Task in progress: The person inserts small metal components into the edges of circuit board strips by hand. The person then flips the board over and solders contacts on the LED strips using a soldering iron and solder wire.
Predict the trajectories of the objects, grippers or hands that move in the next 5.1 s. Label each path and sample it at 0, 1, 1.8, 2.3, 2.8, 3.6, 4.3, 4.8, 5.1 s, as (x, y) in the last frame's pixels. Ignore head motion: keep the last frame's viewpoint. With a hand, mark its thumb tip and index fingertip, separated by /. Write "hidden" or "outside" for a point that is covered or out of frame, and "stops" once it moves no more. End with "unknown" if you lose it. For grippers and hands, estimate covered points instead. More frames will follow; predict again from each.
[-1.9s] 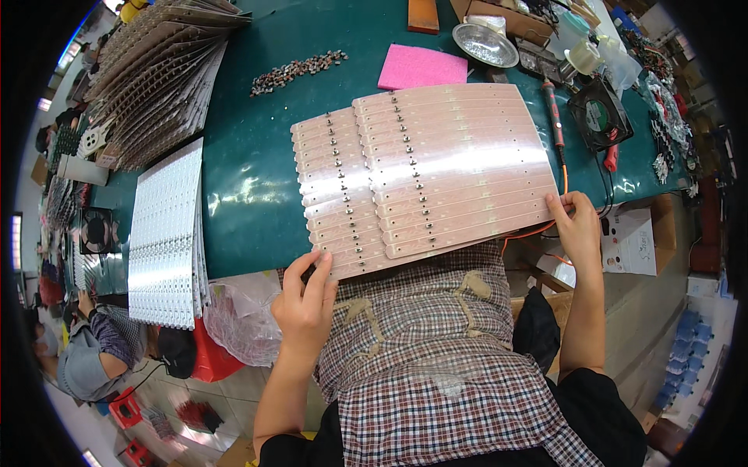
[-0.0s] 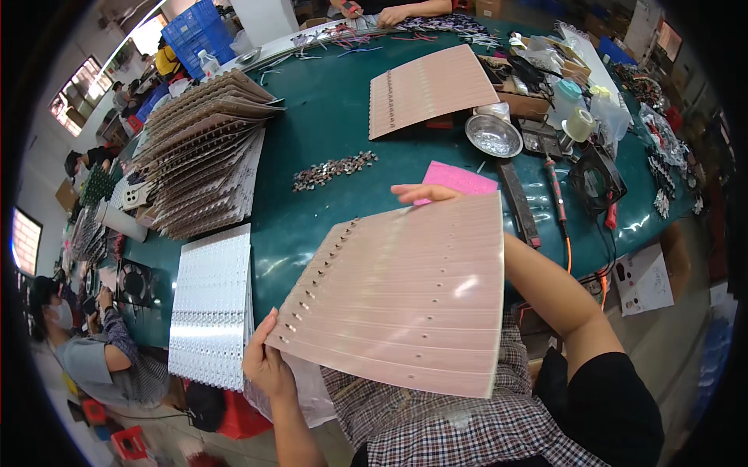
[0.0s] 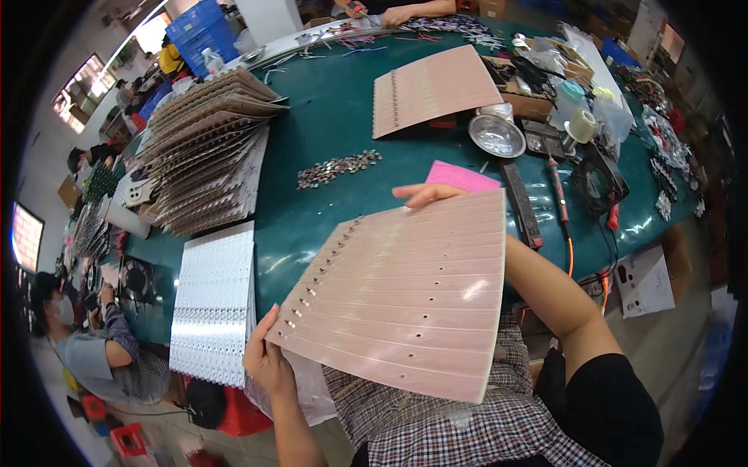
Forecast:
LED circuit panel with pink back and white front: (403, 294) (459, 364) stops
left hand: (271, 326)/(275, 312) (350, 323)/(337, 294) (370, 306)/(372, 293) (359, 306)/(358, 290) (355, 309)/(355, 297) (383, 278)/(377, 276) (396, 287)/(389, 284) (387, 294)/(379, 291) (386, 292)/(379, 290)
right hand: (436, 213)/(417, 192) (543, 305)/(546, 282) (551, 304)/(549, 283) (549, 307)/(549, 284) (550, 306)/(548, 285) (546, 309)/(548, 290) (543, 315)/(546, 289) stops

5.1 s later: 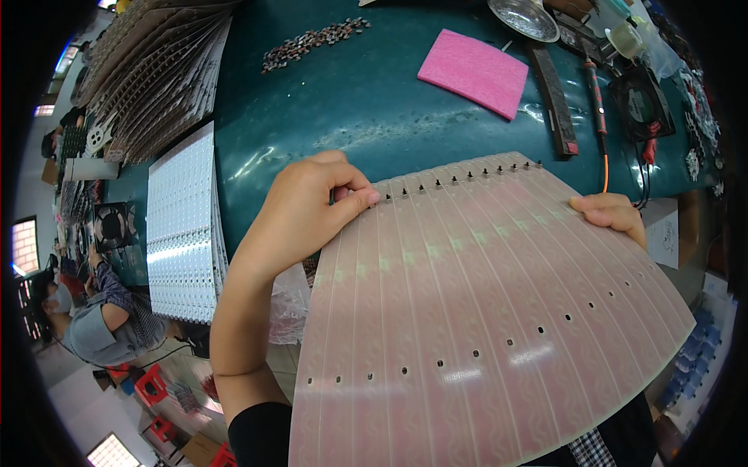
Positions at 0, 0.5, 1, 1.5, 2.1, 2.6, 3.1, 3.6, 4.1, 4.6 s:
left hand: (374, 197)/(365, 195) (291, 260)/(293, 228) (319, 270)/(309, 234) (312, 273)/(310, 241) stops
right hand: (581, 252)/(586, 216) (574, 243)/(580, 218) (560, 210)/(561, 173) (522, 184)/(516, 138) (533, 179)/(524, 149) (534, 178)/(537, 147) (541, 178)/(539, 152) (539, 182)/(544, 145) (543, 196)/(547, 156) (514, 201)/(519, 140)

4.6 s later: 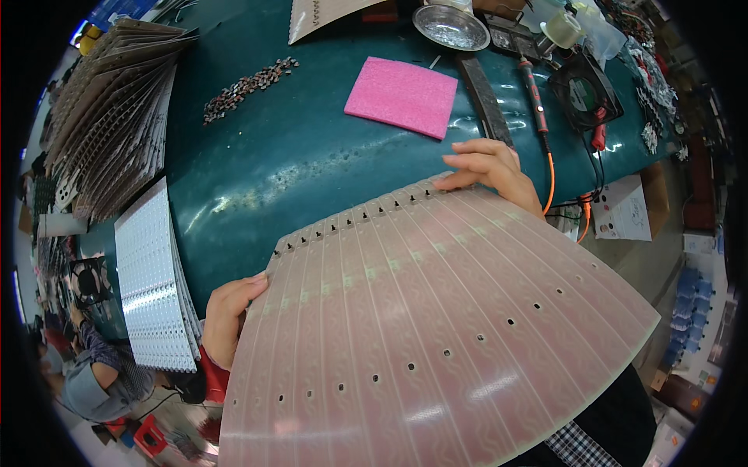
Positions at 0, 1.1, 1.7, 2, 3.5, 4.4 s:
LED circuit panel with pink back and white front: (415, 321) (380, 181) (378, 164) (376, 163) (383, 153) (383, 153)
gray and red soldering iron: (534, 96) (534, 96) (534, 96) (534, 96) (567, 118) (559, 256)
thin solder wire: hidden hidden hidden hidden (435, 226) (454, 220)
right hand: (449, 223)/(449, 161) (472, 164)/(478, 153) (458, 152)/(466, 138) (461, 145)/(470, 128) (544, 102)/(549, 87) (529, 248)/(544, 236)

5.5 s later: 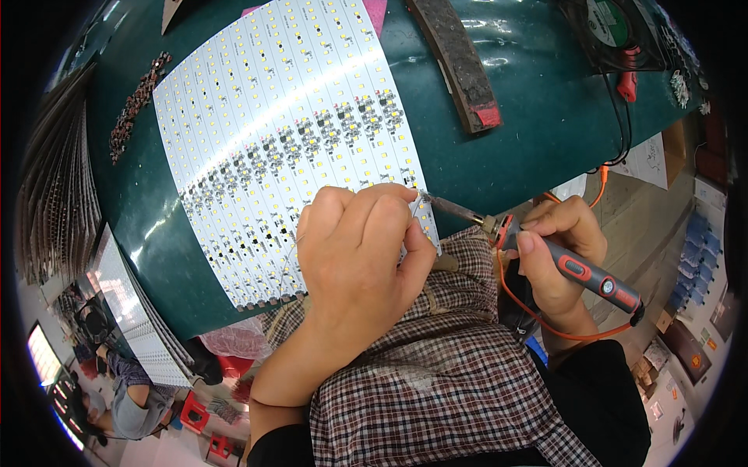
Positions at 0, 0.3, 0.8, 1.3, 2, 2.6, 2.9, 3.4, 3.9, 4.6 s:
gray and red soldering iron: (561, 260) (563, 261) (564, 260) (565, 276) (545, 272) (545, 272) (550, 270) (529, 273) stops
thin solder wire: (415, 207) (418, 204) (418, 204) (397, 212) (402, 207) (402, 207) (401, 210) (383, 211) (383, 210) (365, 216)
left hand: (394, 226)/(403, 224) (396, 224)/(405, 222) (398, 225)/(405, 222) (380, 228)/(385, 228) (385, 222)/(389, 218) (387, 221)/(393, 205) (383, 222)/(387, 222) (372, 222)/(374, 225) (372, 217)/(374, 221) (346, 229)/(350, 226)
right hand: (513, 240)/(534, 234) (515, 239)/(537, 233) (518, 237)/(540, 232) (521, 254)/(546, 243) (496, 247)/(518, 239) (498, 248)/(521, 241) (503, 247)/(525, 238) (478, 254)/(501, 242) stops

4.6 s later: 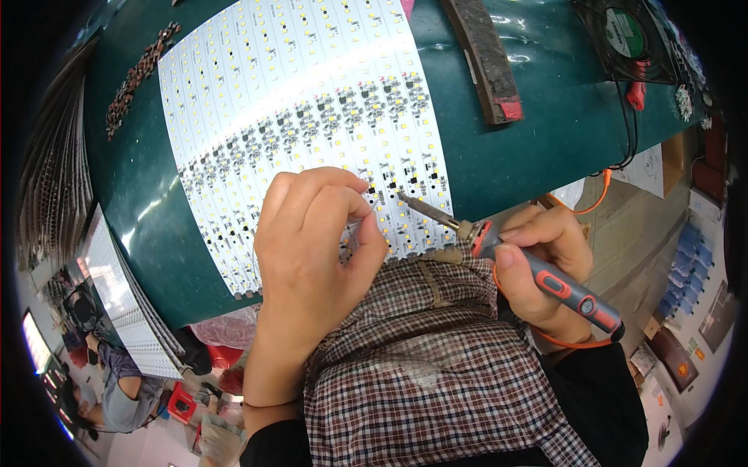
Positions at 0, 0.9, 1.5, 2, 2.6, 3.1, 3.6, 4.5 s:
gray and red soldering iron: (539, 273) (526, 283) (517, 280) (511, 279) (512, 279) (519, 280) (518, 279) (497, 282)
thin solder wire: (376, 204) (383, 208) (362, 207) (365, 203) (360, 206) (351, 214) (367, 199) (351, 204)
left hand: (354, 217)/(361, 214) (367, 213)/(369, 207) (340, 215)/(342, 206) (351, 215)/(347, 207) (339, 217)/(340, 208) (338, 227)/(331, 219) (352, 212)/(346, 204) (338, 212)/(330, 209)
right hand: (488, 254)/(514, 239) (473, 264)/(499, 248) (462, 261)/(488, 242) (454, 263)/(482, 241) (457, 263)/(484, 242) (466, 262)/(494, 242) (462, 258)/(489, 241) (441, 265)/(466, 243)

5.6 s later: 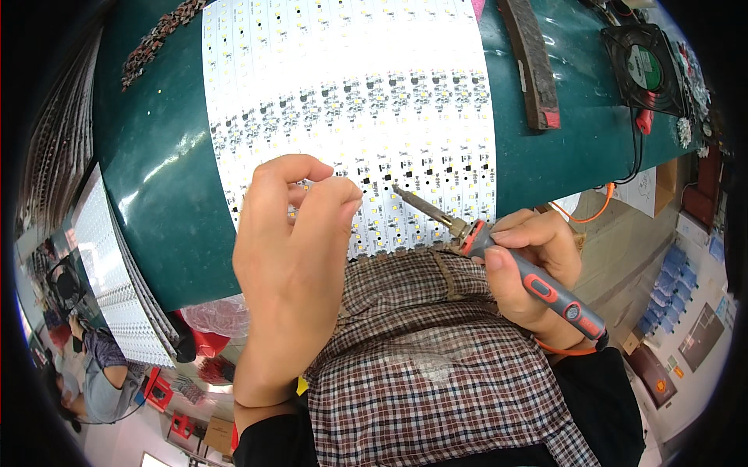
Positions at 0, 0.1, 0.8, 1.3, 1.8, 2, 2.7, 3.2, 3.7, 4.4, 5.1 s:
gray and red soldering iron: (525, 277) (518, 277) (513, 274) (518, 272) (506, 275) (500, 275) (500, 276) (508, 273) (489, 270) (489, 276) (480, 274)
thin solder wire: (366, 197) (369, 195) (375, 190) (367, 192) (362, 193) (359, 190) (361, 190) (335, 201) (341, 194) (345, 192) (330, 193)
left hand: (333, 202)/(342, 194) (346, 204)/(351, 196) (360, 199)/(354, 192) (353, 203)/(347, 194) (343, 204)/(338, 196) (343, 202)/(338, 194) (346, 204)/(340, 193) (309, 208)/(313, 201) (326, 207)/(318, 199) (335, 206)/(327, 197) (315, 208)/(308, 199)
right hand: (474, 256)/(503, 234) (465, 258)/(494, 237) (459, 253)/(488, 234) (465, 255)/(494, 234) (453, 259)/(480, 235) (447, 256)/(473, 233) (448, 261)/(475, 235) (451, 258)/(480, 235) (433, 254)/(462, 232) (435, 259)/(461, 236) (422, 262)/(448, 234)

